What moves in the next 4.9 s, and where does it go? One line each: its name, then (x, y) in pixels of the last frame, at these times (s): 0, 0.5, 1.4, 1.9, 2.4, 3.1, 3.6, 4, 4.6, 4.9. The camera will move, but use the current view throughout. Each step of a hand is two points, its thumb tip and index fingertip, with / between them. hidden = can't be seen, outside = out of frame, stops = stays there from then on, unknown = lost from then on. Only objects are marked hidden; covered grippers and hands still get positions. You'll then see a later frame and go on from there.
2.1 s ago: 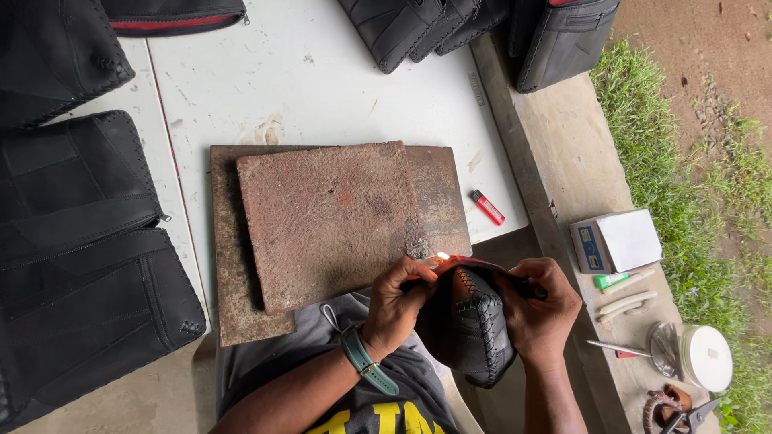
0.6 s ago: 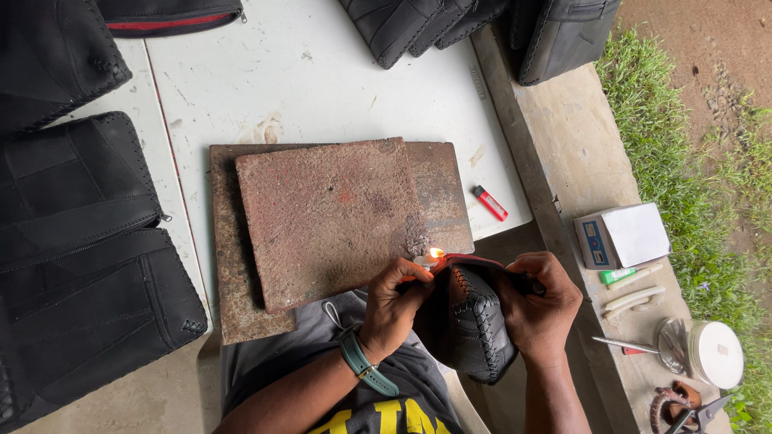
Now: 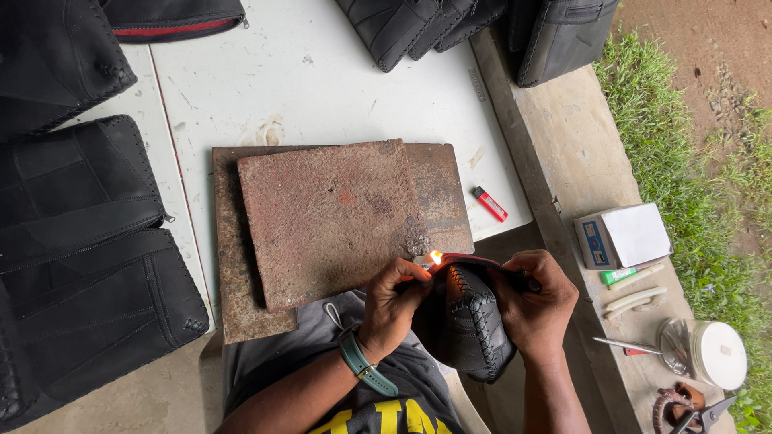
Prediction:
black leather pouch with red lining: (464, 317) (444, 358) (448, 432) (456, 372) (451, 388) (430, 365) (407, 359) (368, 383) (438, 368) (463, 322)
dark metal rod tool: (522, 281) (570, 336) (524, 409) (655, 382) (618, 411) (488, 430) (466, 404) (419, 375) (497, 324) hidden
left hand: (426, 284)/(428, 279) (429, 401)/(444, 394) outside (426, 410)/outside (416, 425)/outside (393, 411)/(449, 431) (365, 399)/(418, 391) (343, 394)/(364, 376) (423, 321)/(424, 319) (436, 278)/(432, 279)
right hand: (490, 272)/(509, 273) (561, 356)/(587, 338) (490, 420)/(528, 410) (646, 378)/(667, 365) (550, 384)/(585, 373) (437, 389)/(483, 404) (418, 384)/(448, 383) (381, 374)/(399, 366) (465, 333)/(461, 310) (471, 273)/(482, 265)

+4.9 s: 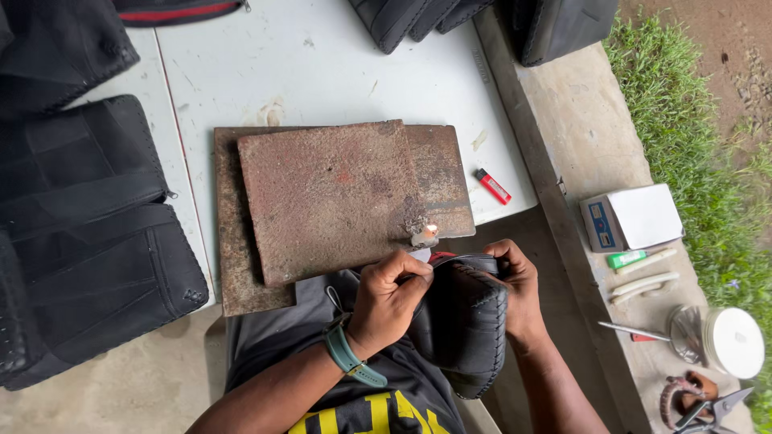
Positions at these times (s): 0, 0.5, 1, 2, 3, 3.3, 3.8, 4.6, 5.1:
black leather pouch with red lining: (461, 319) (463, 304) (466, 300) (471, 296) (477, 298) (477, 299) (399, 338) (387, 403) outside
dark metal rod tool: hidden hidden hidden hidden hidden hidden (539, 305) (445, 358) (553, 399)
left hand: (430, 274)/(427, 274) (426, 264)/(422, 264) (426, 262)/(421, 263) (429, 264)/(423, 265) (428, 264)/(422, 263) (427, 264)/(422, 264) (376, 339)/(380, 331) (377, 415)/(386, 415) outside
right hand: (471, 270)/(483, 262) (466, 257)/(475, 249) (468, 255)/(477, 244) (469, 254)/(477, 239) (470, 250)/(475, 235) (469, 250)/(475, 233) (518, 319)/(555, 293) (415, 359)/(450, 358) (519, 428)/(506, 338)

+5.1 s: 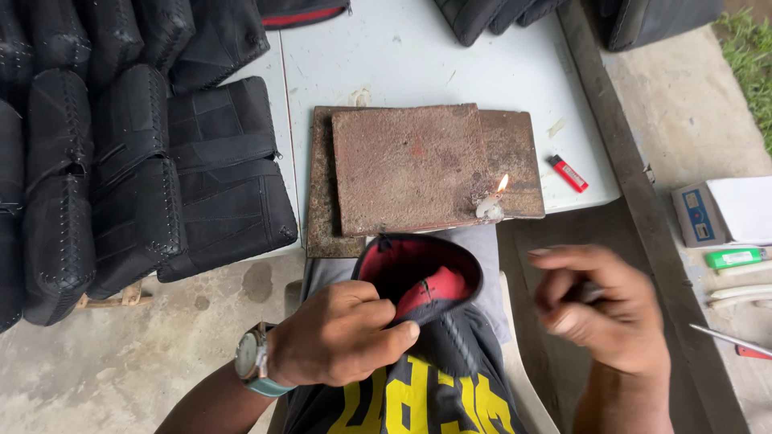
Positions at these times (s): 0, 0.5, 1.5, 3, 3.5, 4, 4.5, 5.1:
black leather pouch with red lining: (428, 295) (456, 350) (671, 52) (628, 67) stops
black leather pouch with red lining: (304, 12) (304, 12) (304, 12) (385, 127) (379, 376) (483, 367) (454, 330) (464, 316)
dark metal rod tool: (581, 293) hidden hidden hidden hidden hidden hidden (535, 302)
left hand: (400, 338)/(409, 326) (403, 337)/(427, 311) (355, 103)/(354, 98) (359, 72)/(369, 39) (370, 344)/(381, 334) (485, 358)/(481, 341) (457, 299)/(457, 276) (464, 285)/(468, 287)
right hand: (547, 314)/(541, 245) (502, 423)/(523, 392) (691, 65)/(715, 44) (469, 271)/(472, 205) (426, 414)/(437, 369) (527, 352)/(515, 333) (485, 303)/(496, 293) (502, 299)/(512, 296)

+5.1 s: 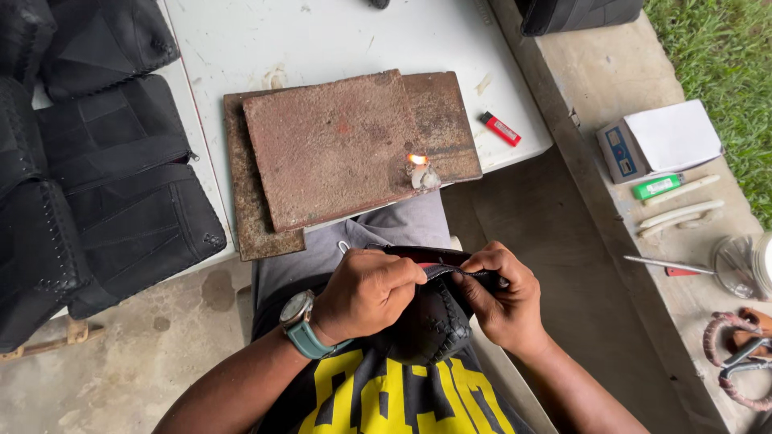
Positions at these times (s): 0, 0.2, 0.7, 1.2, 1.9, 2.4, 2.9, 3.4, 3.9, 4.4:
black leather pouch with red lining: (425, 307) (438, 316) (446, 322) (442, 323) (435, 267) (434, 244) (436, 236) stops
dark metal rod tool: (492, 280) (493, 276) (495, 266) (492, 260) (490, 220) (487, 196) (482, 185) (482, 180) stops
left hand: (411, 278)/(416, 279) (420, 292)/(423, 295) (434, 286)/(442, 289) (431, 283)/(440, 287) (404, 231)/(407, 232) (406, 217)/(405, 218) stops
right hand: (459, 283)/(469, 278) (476, 278)/(464, 261) (465, 294)/(454, 285) (470, 269)/(467, 273) (465, 228)/(471, 218) (470, 208)/(468, 192) (460, 194)/(464, 184) stops

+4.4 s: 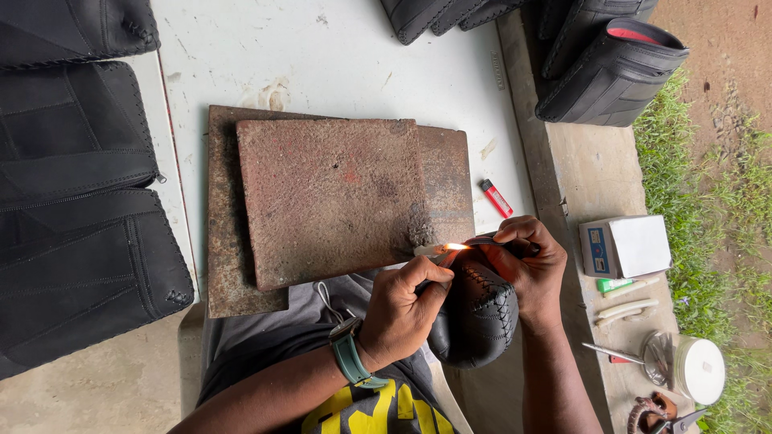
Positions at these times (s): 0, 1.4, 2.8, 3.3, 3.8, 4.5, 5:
black leather pouch with red lining: (474, 305) (417, 408) (428, 360) (409, 357) outside outside (689, 151)
dark metal rod tool: (522, 247) (500, 433) outside hidden hidden hidden hidden
left hand: (449, 280)/(448, 281) outside outside (372, 423)/(419, 423) outside outside (332, 83)/(314, 43)
right hand: (489, 249)/(501, 243) outside/(525, 427) (445, 433)/(501, 430) (422, 418)/outside outside outside (695, 181)/(730, 150)

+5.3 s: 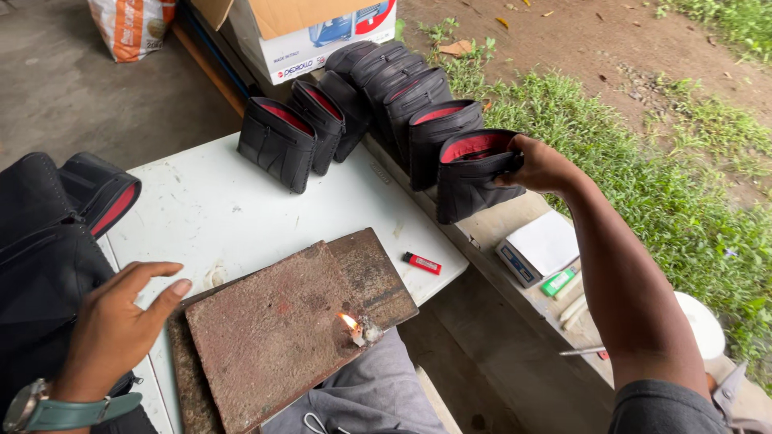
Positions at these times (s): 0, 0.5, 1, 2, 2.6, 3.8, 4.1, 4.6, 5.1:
dark metal rod tool: hidden hidden hidden outside (143, 433) outside hidden hidden hidden
black leather pouch with red lining: hidden hidden (7, 395) outside (47, 403) outside stops
left hand: (184, 288)/(175, 272) (155, 341)/(145, 326) (4, 404)/outside outside outside outside outside outside outside/(377, 418)
right hand: (499, 186)/(507, 154) (497, 196)/(506, 136) unknown

